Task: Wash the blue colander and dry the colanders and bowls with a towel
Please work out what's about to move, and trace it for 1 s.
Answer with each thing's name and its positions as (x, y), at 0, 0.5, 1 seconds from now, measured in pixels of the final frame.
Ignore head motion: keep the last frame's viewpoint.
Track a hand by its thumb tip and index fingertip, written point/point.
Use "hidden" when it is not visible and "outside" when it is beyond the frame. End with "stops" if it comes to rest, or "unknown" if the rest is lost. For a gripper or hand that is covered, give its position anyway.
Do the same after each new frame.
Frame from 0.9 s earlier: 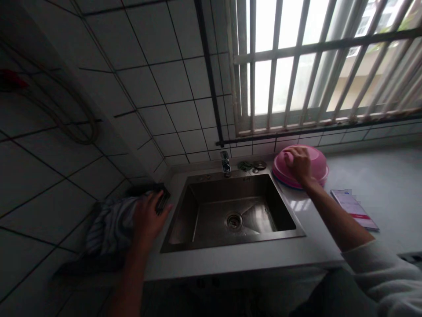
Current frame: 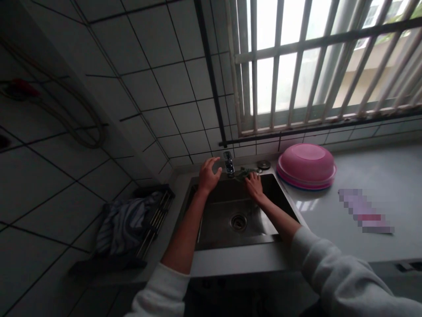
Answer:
green scouring cloth: (244, 174) (241, 179) (236, 188)
left hand: (219, 169)/(220, 160) (231, 162)/(232, 151) (228, 155)/(234, 152)
right hand: (246, 182)/(245, 180) (247, 177)/(243, 175) (239, 187)/(237, 184)

